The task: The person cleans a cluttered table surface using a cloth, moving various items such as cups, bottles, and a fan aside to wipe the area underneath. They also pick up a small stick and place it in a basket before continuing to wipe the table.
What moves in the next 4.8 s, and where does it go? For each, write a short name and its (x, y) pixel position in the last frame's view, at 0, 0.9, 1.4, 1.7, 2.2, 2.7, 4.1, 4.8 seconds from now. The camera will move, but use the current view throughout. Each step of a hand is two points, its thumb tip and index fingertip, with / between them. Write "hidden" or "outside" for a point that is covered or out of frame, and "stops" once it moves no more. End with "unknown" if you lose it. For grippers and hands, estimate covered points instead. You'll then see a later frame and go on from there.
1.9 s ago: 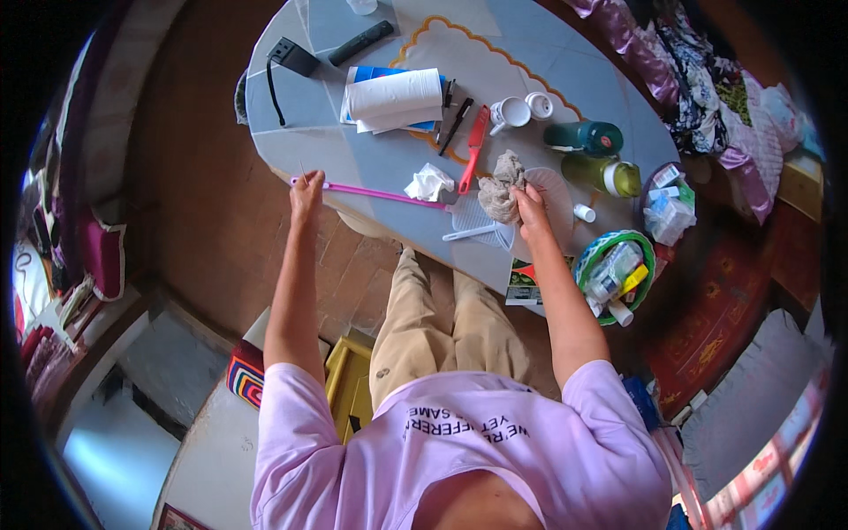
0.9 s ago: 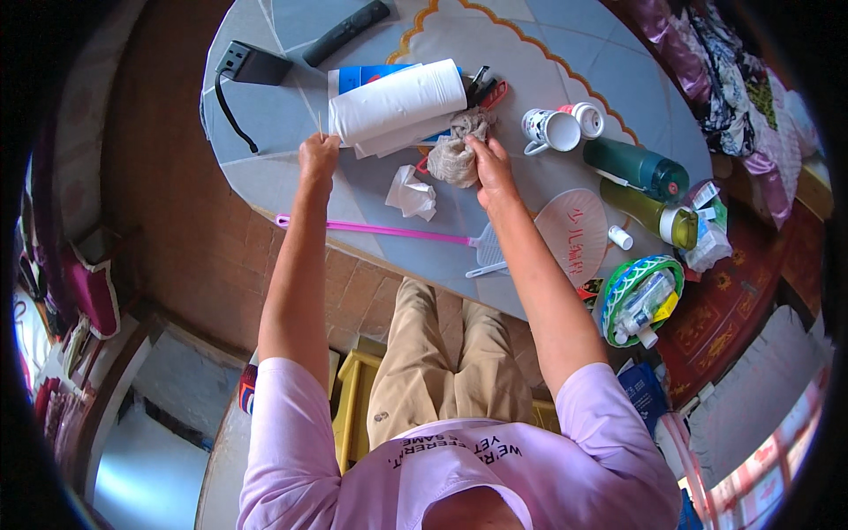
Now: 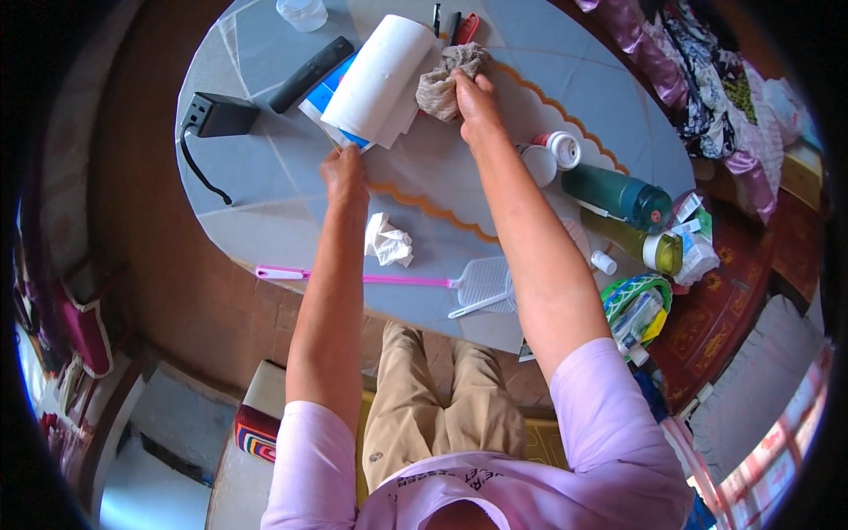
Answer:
grey-beige cleaning cloth: (447, 82) (555, 163) (668, 230) hidden (679, 64) (525, 24) (555, 13) (525, 37)
small flat wooden stick: (337, 142) (307, 147) (310, 139) (312, 141) (316, 144) (319, 147) (310, 145) (311, 149)
left hand: (353, 143)/(357, 150) (311, 150)/(308, 156) (313, 145)/(308, 151) (310, 146)/(305, 150) (307, 143)/(303, 148) (319, 145)/(314, 149) (313, 151)/(308, 154) (313, 156)/(308, 159)
right hand: (454, 70)/(453, 68) (616, 181)/(585, 145) (756, 224)/(736, 171) unknown

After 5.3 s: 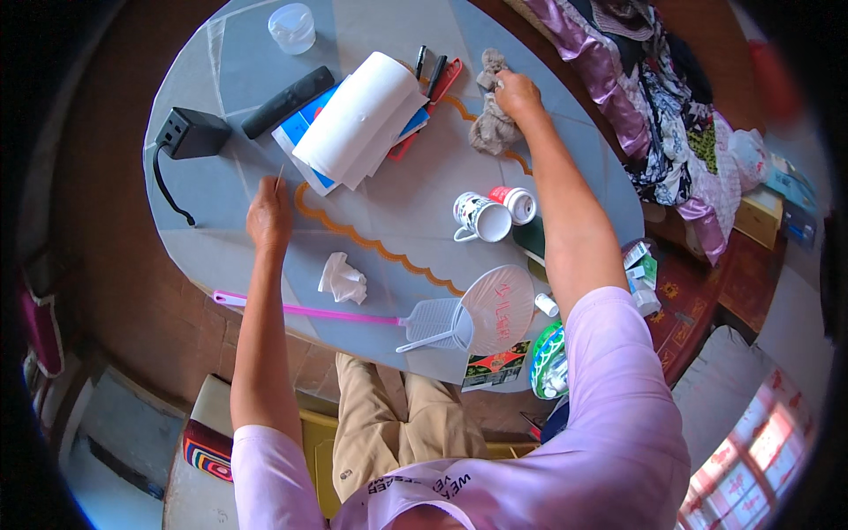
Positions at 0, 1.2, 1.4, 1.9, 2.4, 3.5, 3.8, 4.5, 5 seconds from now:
grey-beige cleaning cloth: (493, 113) (500, 73) (512, 54) (480, 58) (460, 116) (248, 193) (204, 267) (261, 214) (356, 206)
pink-handled fly swatter: (364, 318) (364, 318) (364, 318) (364, 318) (364, 318) (354, 312) (353, 317) (350, 327) (319, 353)
small flat wooden stick: (280, 175) (279, 172) (277, 174) (277, 175) (274, 181) (322, 296) (322, 303) (322, 318) (296, 377)
left hand: (281, 182)/(276, 186) (281, 179)/(275, 182) (279, 181)/(274, 184) (281, 182)/(276, 186) (277, 193)/(271, 198) (315, 306)/(307, 299) (318, 304)/(309, 296) (308, 321)/(303, 319) (287, 376)/(279, 375)
right hand: (499, 88)/(495, 77) (510, 81)/(525, 70) (518, 58)/(536, 54) (493, 75)/(493, 54) (474, 134)/(465, 124) (276, 204)/(268, 182) (225, 274)/(213, 272) (300, 210)/(280, 202) (394, 215)/(380, 199)

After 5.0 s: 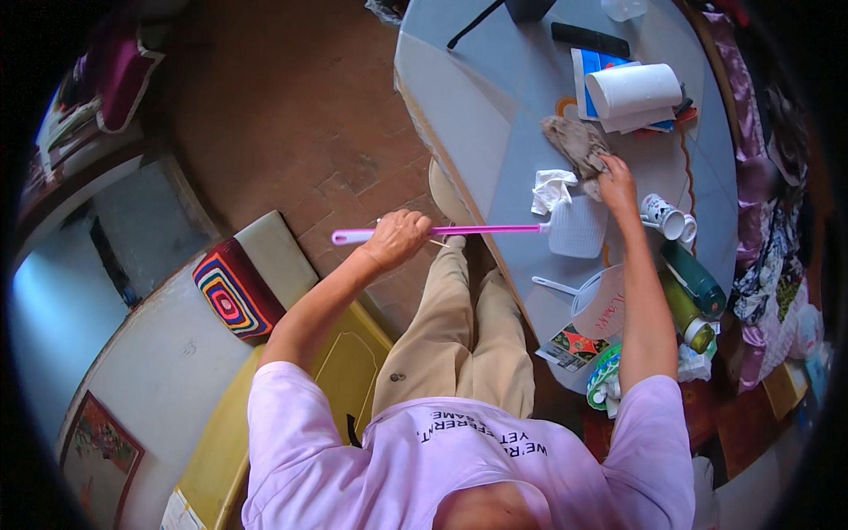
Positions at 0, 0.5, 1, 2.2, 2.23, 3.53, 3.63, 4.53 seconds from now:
grey-beige cleaning cloth: (579, 146) (615, 202) (586, 236) (581, 190) (583, 190) (612, 181) (616, 196) (635, 224)
pink-handled fly swatter: (497, 229) (466, 225) (401, 212) (450, 158) (452, 160) (594, 74) stops
small flat wooden stick: (436, 242) (376, 262) (315, 276) (381, 229) (382, 231) (610, 173) (631, 196) (638, 210)
left hand: (426, 236)/(419, 230) (375, 258)/(370, 253) (323, 270)/(315, 267) (387, 229)/(377, 225) (387, 232)/(378, 228) (615, 184)/(614, 172) (631, 209)/(631, 190) (638, 219)/(633, 209)
right hand: (605, 173)/(600, 154) (617, 233)/(628, 217) (587, 257)/(597, 239) (584, 220)/(589, 201) (586, 220)/(591, 201) (604, 200)/(608, 186) (600, 208)/(602, 195) (654, 227)/(666, 215)

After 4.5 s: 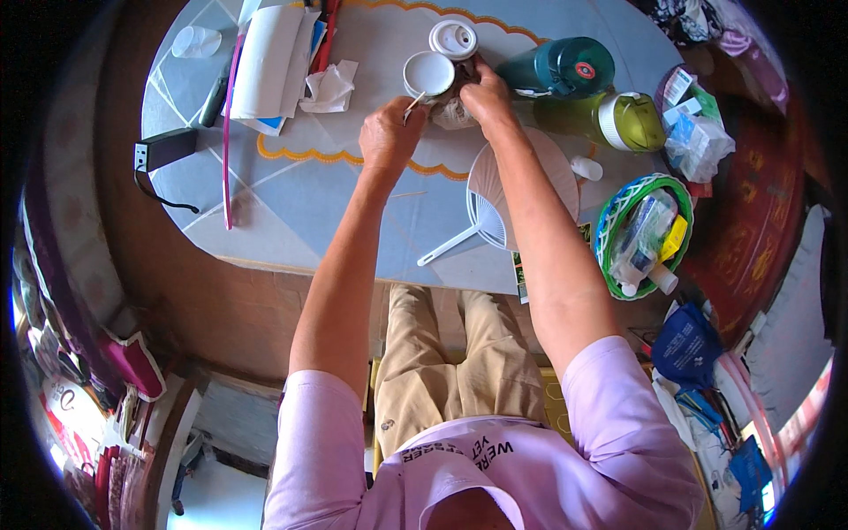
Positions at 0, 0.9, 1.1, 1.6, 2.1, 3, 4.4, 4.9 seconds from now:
grey-beige cleaning cloth: (452, 106) (423, 42) (439, 53) (379, 187) (436, 65) (482, 188) (481, 201) (501, 197)
white patterned mug: (428, 76) (338, 52) stops
red cup with white lid: (453, 40) hidden hidden hidden hidden (349, 14) stops
round hand fan with red characters: (521, 188) (521, 188) (521, 188) (524, 190) (499, 214) (381, 250) (380, 217) (384, 215)
small flat wooden stick: (415, 103) (324, 122) (442, 227) (446, 255) (449, 280) hidden hidden hidden
left hand: (423, 111)/(415, 108) (345, 120)/(337, 121) (441, 233)/(432, 216) (450, 254)/(449, 247) (447, 293)/(440, 294) (375, 352)/(370, 362) (367, 326)/(368, 335) (372, 324)/(368, 335)
right hand: (466, 85)/(472, 56) (448, 22)/(442, 2) (439, 77)/(425, 58) (412, 196)/(394, 190) (451, 64)/(445, 41) (505, 220)/(493, 199) (494, 205)/(491, 187) (519, 205)/(521, 184)

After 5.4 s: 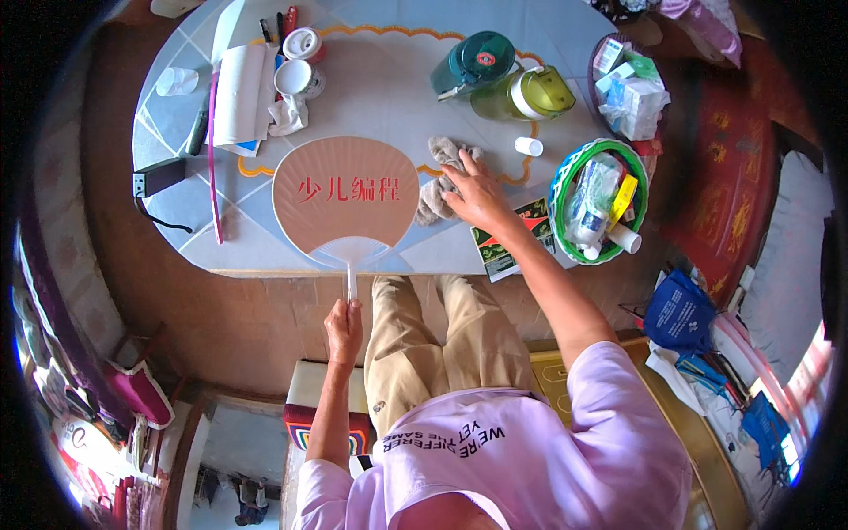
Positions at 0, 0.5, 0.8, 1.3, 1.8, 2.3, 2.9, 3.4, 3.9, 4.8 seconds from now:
round hand fan with red characters: (346, 200) (329, 224) (317, 242) (313, 251) (309, 258) (307, 254) (313, 250) (309, 252) (309, 249) (310, 259)
dark teal water bottle: (473, 64) (473, 64) (449, 63) (390, 31) (345, 19) (354, 18) stops
olive green water bottle: (523, 95) (523, 95) (523, 95) (523, 95) (523, 95) (523, 95) (467, 95) (379, 87) (408, 96) (431, 77)
left hand: (353, 302)/(349, 316) (357, 318)/(358, 331) (351, 326)/(358, 334) (351, 332)/(358, 341) (349, 334)/(356, 344) (347, 331)/(354, 343) (351, 330)/(356, 336) (349, 331)/(356, 338) (348, 328)/(355, 335) (346, 338)/(352, 348)
right hand: (448, 193)/(445, 167) (481, 78)/(456, 31) (462, 69)/(443, 23) (394, 27)/outside (339, 13)/outside (497, 65)/(493, 14) (489, 90)/(487, 46) (387, 81)/(380, 36) (439, 88)/(433, 36) (444, 82)/(441, 83)

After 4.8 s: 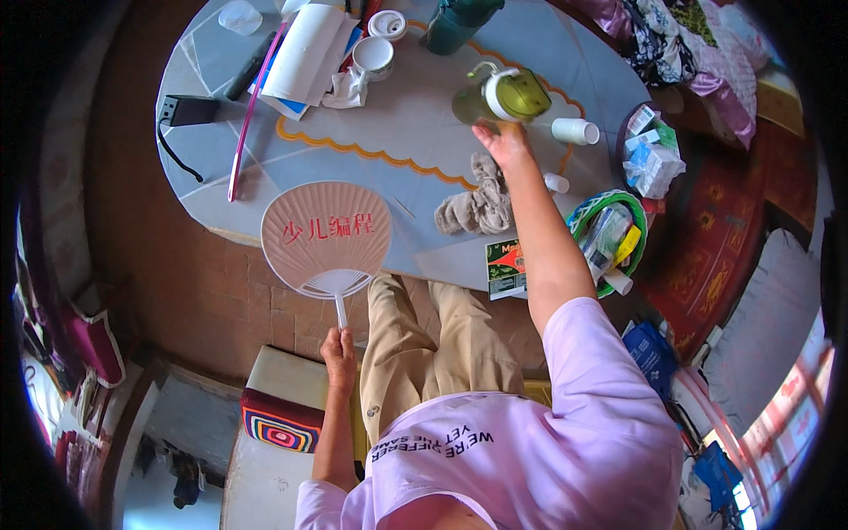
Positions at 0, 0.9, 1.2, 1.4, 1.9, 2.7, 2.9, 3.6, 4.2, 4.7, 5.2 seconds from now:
grey-beige cleaning cloth: (477, 201) (478, 193) (491, 137) (526, 74) (475, 138) (470, 195) (477, 199) (466, 194) (467, 196) (466, 197) (450, 159)
round hand fan with red characters: (326, 238) (337, 227) (345, 225) (344, 233) (412, 225) (513, 103) (537, 85) (546, 88) stops
olive green water bottle: (501, 98) (428, 52) stops
small flat wooden stick: hidden hidden hidden hidden hidden hidden hidden (426, 142) (376, 193) (358, 192) (298, 177)
thin toothpick: hidden hidden hidden hidden hidden hidden (396, 213) (396, 213) (390, 201) (379, 205) (313, 180)
left hand: (344, 329)/(347, 340) (343, 327)/(348, 335) (345, 332)/(348, 342) (348, 340)/(352, 352) (384, 341)/(386, 350) (458, 192)/(446, 201) (484, 166)/(470, 176) (436, 150)/(432, 154) (396, 201)/(387, 209) (379, 202)/(377, 207) (313, 183)/(314, 174)
right hand: (501, 106)/(494, 105) (465, 230)/(474, 202) (486, 155)/(486, 136) (521, 80)/(523, 64) (468, 163)/(466, 151) (459, 223)/(456, 213) (461, 223)/(457, 214) (457, 227)/(450, 211) (462, 221)/(455, 211) (467, 222)/(458, 207) (454, 182)/(443, 162)

